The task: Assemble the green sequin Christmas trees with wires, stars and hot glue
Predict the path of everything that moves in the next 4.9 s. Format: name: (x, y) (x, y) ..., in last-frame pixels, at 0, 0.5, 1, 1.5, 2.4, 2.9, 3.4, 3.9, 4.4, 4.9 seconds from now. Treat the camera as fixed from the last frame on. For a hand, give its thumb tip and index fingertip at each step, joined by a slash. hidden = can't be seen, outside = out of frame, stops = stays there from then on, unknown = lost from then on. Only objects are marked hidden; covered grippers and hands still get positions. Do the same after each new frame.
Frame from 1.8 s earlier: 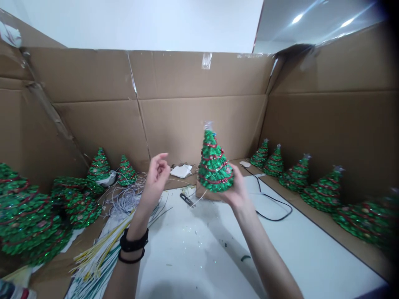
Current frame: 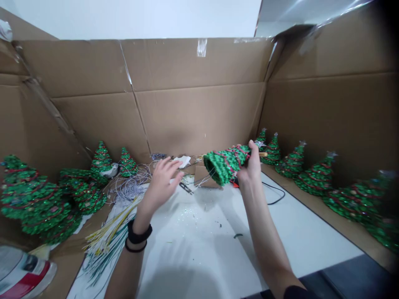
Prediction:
green sequin Christmas tree: (226, 164) (199, 181) (185, 197) (174, 210) (162, 215) (164, 216) (162, 220) (162, 222) (166, 216) (169, 213)
wooden-handled awl: (261, 154) (233, 168) (218, 186) (207, 199) (203, 214) (208, 219) (206, 224) (207, 224) (208, 218) (208, 217)
silver star topper: (258, 145) (230, 155) hidden hidden (195, 209) (199, 214) (197, 218) (198, 219) (199, 212) (200, 212)
left hand: (182, 174)/(183, 165) (180, 198)/(187, 198) (165, 202)/(165, 208) (151, 208)/(156, 203) (154, 216)/(151, 209) (155, 217)/(155, 211) (151, 218)/(150, 218) (151, 217)/(151, 218) (163, 193)/(165, 191) (179, 198)/(176, 195)
right hand: (248, 140)/(240, 147) (218, 155)/(213, 162) (198, 174)/(195, 182) (196, 191)/(189, 193) (190, 209)/(187, 213) (191, 213)/(193, 220) (189, 223)/(190, 221) (190, 222)/(191, 218) (193, 216)/(192, 212) (194, 214)/(192, 212)

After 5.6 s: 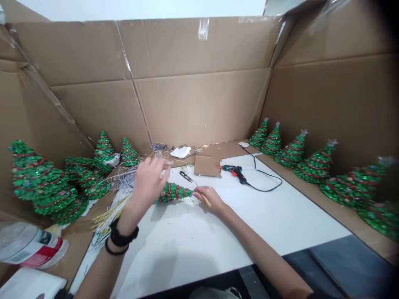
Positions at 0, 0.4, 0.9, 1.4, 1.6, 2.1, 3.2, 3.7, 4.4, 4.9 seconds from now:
green sequin Christmas tree: (172, 193) (176, 184) (178, 180) (175, 178) stops
wooden-handled awl: (205, 199) (204, 196) (206, 193) (210, 190) (210, 190) (212, 187) hidden hidden (229, 175) hidden
silver star topper: (196, 194) hidden hidden hidden hidden (200, 180) hidden hidden hidden hidden
thin white wire: hidden hidden hidden hidden hidden hidden (195, 183) (208, 177) (210, 178) (214, 175)
left hand: (169, 168)/(167, 165) (181, 191)/(182, 182) (185, 182)/(186, 179) (190, 180)/(191, 187) (194, 182)/(195, 191) (198, 184)/(199, 189) (193, 192)/(191, 194) (190, 193)/(189, 195) (187, 193)/(189, 196) (179, 189)/(180, 192)
right hand: (193, 193)/(194, 196) (197, 187)/(200, 196) (200, 185)/(201, 190) (204, 180)/(199, 176) (201, 181)/(199, 184) (203, 181)/(206, 190) (199, 177)/(197, 177) (216, 170)/(213, 166) (223, 169)/(221, 165) (240, 170)/(236, 165)

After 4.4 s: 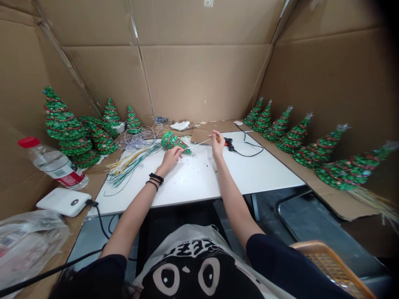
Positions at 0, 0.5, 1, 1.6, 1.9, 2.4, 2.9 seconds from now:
wooden-handled awl: (218, 140) hidden hidden (182, 154) (183, 152) (183, 154) (195, 145)
thin white wire: (203, 142) (206, 140) (205, 145) (210, 149) (210, 151) (209, 150) (213, 148)
left hand: (182, 150)/(183, 153) (176, 147)/(177, 151) (176, 150)/(177, 154) (176, 149)/(179, 152) (175, 148)/(176, 151) (173, 146)/(174, 153) (158, 141)/(164, 150)
right hand: (214, 134)/(213, 132) (228, 135)/(225, 132) (230, 138)/(230, 134) (180, 149)/(176, 148) (181, 149)/(179, 151) (179, 149)/(178, 152) (191, 141)/(190, 144)

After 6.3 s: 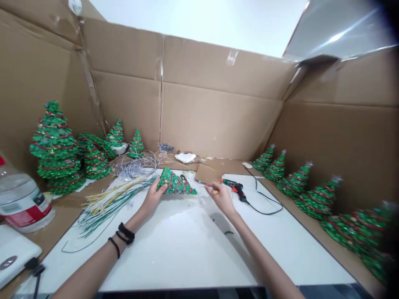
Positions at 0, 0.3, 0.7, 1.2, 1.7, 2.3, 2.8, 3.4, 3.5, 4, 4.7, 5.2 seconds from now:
green sequin Christmas tree: hidden (178, 188) (180, 193) (179, 194) (179, 195) stops
wooden-handled awl: (214, 192) (205, 193) (203, 193) (200, 191) (200, 192) (200, 193) (200, 193) (195, 196) (195, 196) (196, 196) (197, 193) (199, 192)
right hand: (207, 186)/(206, 190) (199, 189)/(197, 191) (199, 194)/(197, 195) (199, 194)/(195, 193) (199, 195)/(196, 193) (199, 195)/(197, 193) (199, 195)/(196, 193) (195, 198)/(193, 196) (197, 197)/(194, 195) (201, 198)/(193, 191) (200, 196)/(195, 194) (197, 194)/(195, 195)

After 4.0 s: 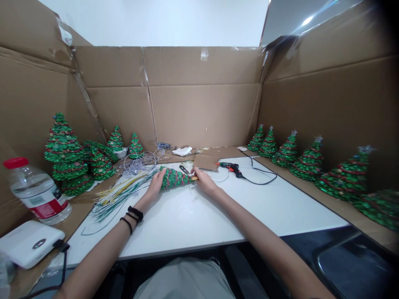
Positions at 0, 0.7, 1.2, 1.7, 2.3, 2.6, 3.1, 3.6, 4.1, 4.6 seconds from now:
right hand: (199, 179)/(190, 175) (198, 179)/(193, 178) (195, 177)/(193, 179) (195, 181)/(192, 180) (196, 177)/(197, 180) (194, 177)/(194, 181) (192, 177)/(192, 181) (195, 178)/(195, 183) stops

